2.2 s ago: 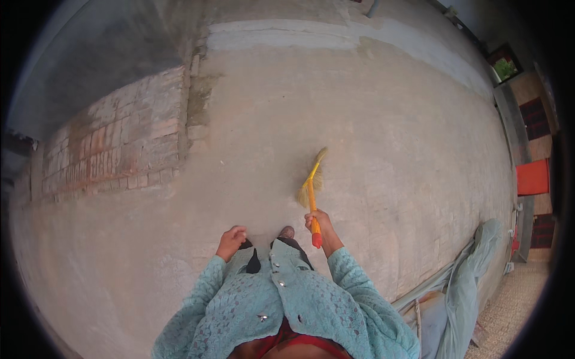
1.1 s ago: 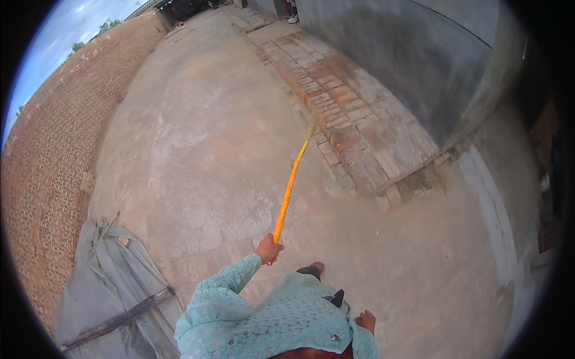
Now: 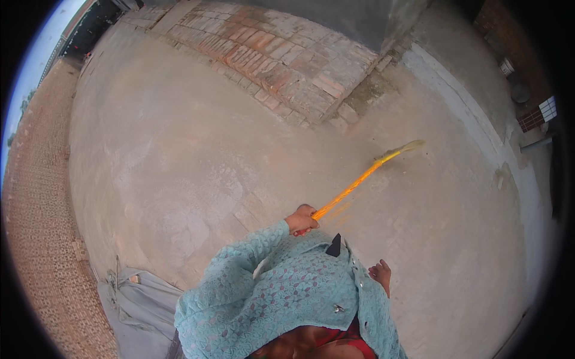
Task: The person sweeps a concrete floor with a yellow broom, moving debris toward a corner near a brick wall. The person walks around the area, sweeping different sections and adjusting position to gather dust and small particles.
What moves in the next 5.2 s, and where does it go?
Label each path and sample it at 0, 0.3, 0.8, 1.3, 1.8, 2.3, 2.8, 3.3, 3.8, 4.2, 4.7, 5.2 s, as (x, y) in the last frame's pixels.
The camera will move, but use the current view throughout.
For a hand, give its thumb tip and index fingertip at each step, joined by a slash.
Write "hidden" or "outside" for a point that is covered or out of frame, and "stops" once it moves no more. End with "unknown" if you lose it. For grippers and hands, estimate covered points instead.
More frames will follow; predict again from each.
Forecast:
yellow broom with orange handle: (359, 180) (310, 177) (252, 181) (341, 182) (272, 175) (347, 182) (384, 182) (323, 193) (406, 202) (379, 205) (373, 200) (402, 207)
left hand: (316, 227)/(316, 222) (268, 240)/(269, 230) (253, 226)/(251, 224) (309, 228)/(309, 220) (258, 234)/(258, 225) (327, 222)/(326, 218) (357, 224)/(360, 219) (301, 220)/(302, 217) (298, 228)/(300, 225) (298, 226)/(300, 223) (285, 230)/(285, 227) (294, 226)/(294, 224)
right hand: (377, 266)/(380, 261) (370, 270)/(373, 264) (368, 268)/(372, 262) (368, 272)/(371, 266) (365, 271)/(368, 265) (367, 260)/(370, 256) (361, 199)/(360, 198) (339, 211)/(334, 209) (402, 227)/(402, 225) (389, 259)/(385, 246) (379, 221)/(377, 219) (394, 264)/(395, 250)

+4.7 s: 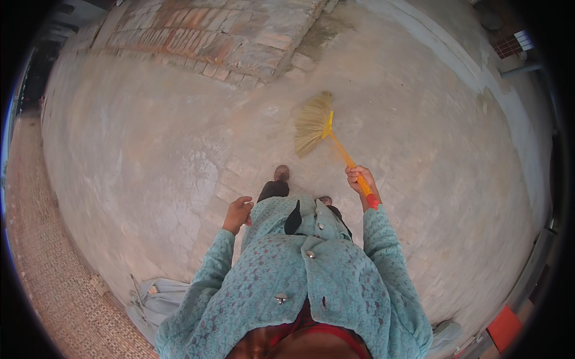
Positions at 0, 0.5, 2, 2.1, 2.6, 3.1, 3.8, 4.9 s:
yellow broom with orange handle: (341, 149) (371, 151) (330, 125) (350, 119) (343, 103) (342, 103) (326, 102) (347, 102)
left hand: (252, 203)/(253, 200) (261, 197)/(262, 194) (188, 250)/(226, 272) (185, 217)/(222, 242) (318, 136)/(348, 146) (332, 142)/(337, 144) (339, 142)/(344, 139) (352, 141)/(358, 137)
right hand: (352, 170)/(350, 168) (375, 217)/(374, 200) (351, 156)/(347, 153) (366, 149)/(363, 145) (381, 164)/(369, 151) (356, 124)/(353, 123) (369, 137)/(358, 127) (382, 140)/(372, 130)

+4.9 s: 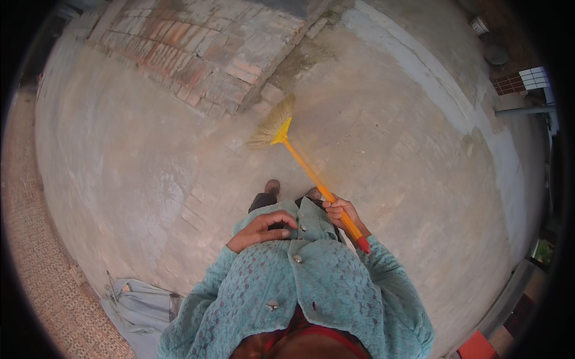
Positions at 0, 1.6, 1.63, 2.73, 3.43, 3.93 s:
yellow broom with orange handle: (303, 163) (358, 152) (353, 150) (344, 141) (370, 118) (307, 78)
left hand: (289, 235)/(296, 229) (290, 240)/(297, 231) (289, 240)/(298, 231) (308, 243)/(313, 235) (302, 168)/(303, 163) (289, 101)/(290, 100)
right hand: (333, 204)/(325, 192) (361, 205)/(367, 183) (361, 206)/(366, 184) (359, 198)/(357, 175) (379, 149)/(379, 135) (341, 110)/(335, 107)

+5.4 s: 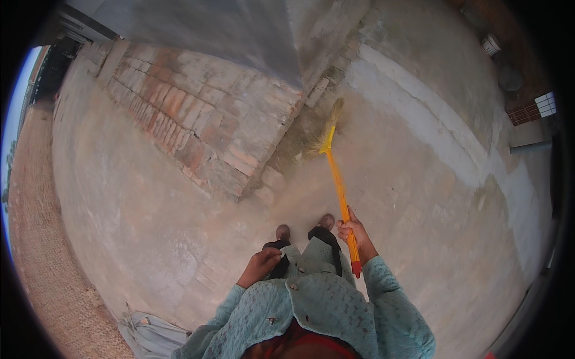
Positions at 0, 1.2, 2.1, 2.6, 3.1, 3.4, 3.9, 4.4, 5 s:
yellow broom with orange handle: (335, 173) (356, 126) (388, 100) (408, 105) (443, 118) (440, 194) hidden hidden (394, 155)
left hand: (278, 258)/(280, 254) (277, 86)/(278, 79) (299, 14)/(302, 5) (337, 73)/(339, 69) (391, 78)/(394, 82) (482, 48)/(491, 62) unknown
right hand: (345, 226)/(346, 206) (371, 182)/(372, 163) (397, 139)/(396, 130) (404, 131)/(408, 132) (408, 129)/(419, 143) (402, 175)/(407, 191) (382, 202)/(382, 203) (383, 189)/(383, 189) (387, 149)/(387, 151)

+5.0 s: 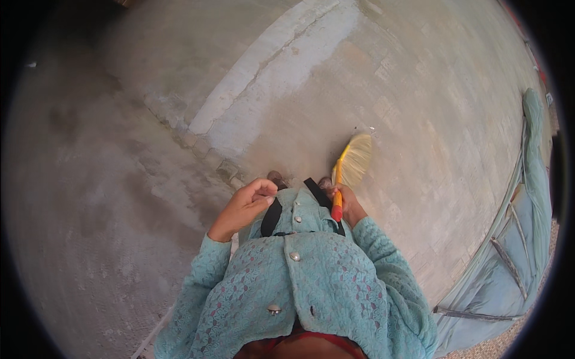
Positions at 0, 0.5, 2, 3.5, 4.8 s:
yellow broom with orange handle: (340, 178) (330, 114) (394, 199) (369, 125) (394, 75)
left hand: (276, 201)/(279, 192) (283, 207)/(286, 200) (265, 200)/(265, 194) (291, 204)/(290, 202) (328, 156)/(327, 155)
right hand: (333, 185)/(335, 187) (344, 176)/(346, 150) (376, 241)/(386, 224) (377, 161)/(371, 148) (403, 96)/(396, 90)

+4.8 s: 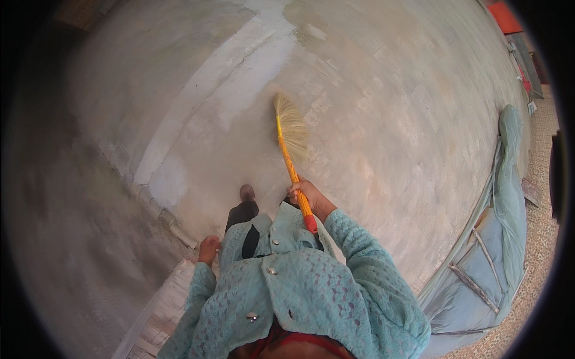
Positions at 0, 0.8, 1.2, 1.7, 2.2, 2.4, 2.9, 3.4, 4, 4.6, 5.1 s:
yellow broom with orange handle: (287, 159) (255, 118) (241, 59) (214, 74) (188, 150) (217, 222) (292, 249) (207, 129) (275, 241) (183, 124) (213, 194)
left hand: (217, 242)/(219, 239) (237, 219)/(238, 218) (214, 202)/(216, 202) (292, 219)/(293, 219) (251, 175)/(260, 164) (267, 193)/(268, 189) (309, 217)/(313, 221) (267, 127)/(265, 129) (298, 201)/(300, 207) (244, 118)/(241, 123) (246, 168)/(247, 174)
right hand: (291, 189)/(290, 176) (278, 136)/(273, 129) (276, 85)/(269, 77) (249, 68)/(243, 69) (231, 143)/(217, 143) (261, 207)/(247, 207) (276, 146)/(273, 147) (248, 98)/(256, 99) (273, 89)/(275, 92) (267, 71)/(270, 75) (286, 77)/(289, 82)

